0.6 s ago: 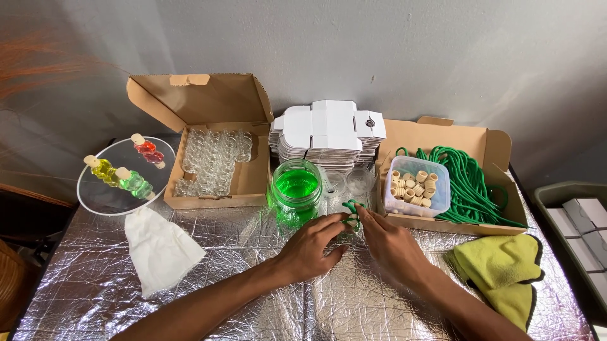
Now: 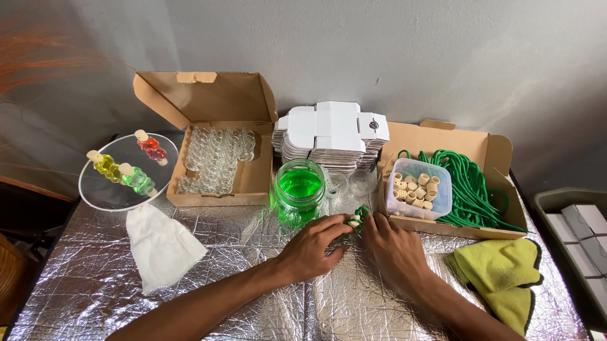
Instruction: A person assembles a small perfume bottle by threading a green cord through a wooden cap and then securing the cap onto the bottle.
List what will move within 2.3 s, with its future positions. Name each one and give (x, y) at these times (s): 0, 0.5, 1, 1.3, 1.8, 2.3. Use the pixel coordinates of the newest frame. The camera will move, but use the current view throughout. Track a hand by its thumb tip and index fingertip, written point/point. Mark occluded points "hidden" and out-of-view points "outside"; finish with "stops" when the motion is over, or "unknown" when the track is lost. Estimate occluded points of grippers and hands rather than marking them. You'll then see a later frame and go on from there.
left hand: (344, 249)/(353, 228) (347, 243)/(339, 240) (353, 276)/(335, 273) stops
right hand: (367, 238)/(368, 213) (394, 214)/(387, 202) (427, 201)/(424, 193) (389, 204)/(384, 179) (368, 146)/(373, 130) (370, 138)/(373, 114)

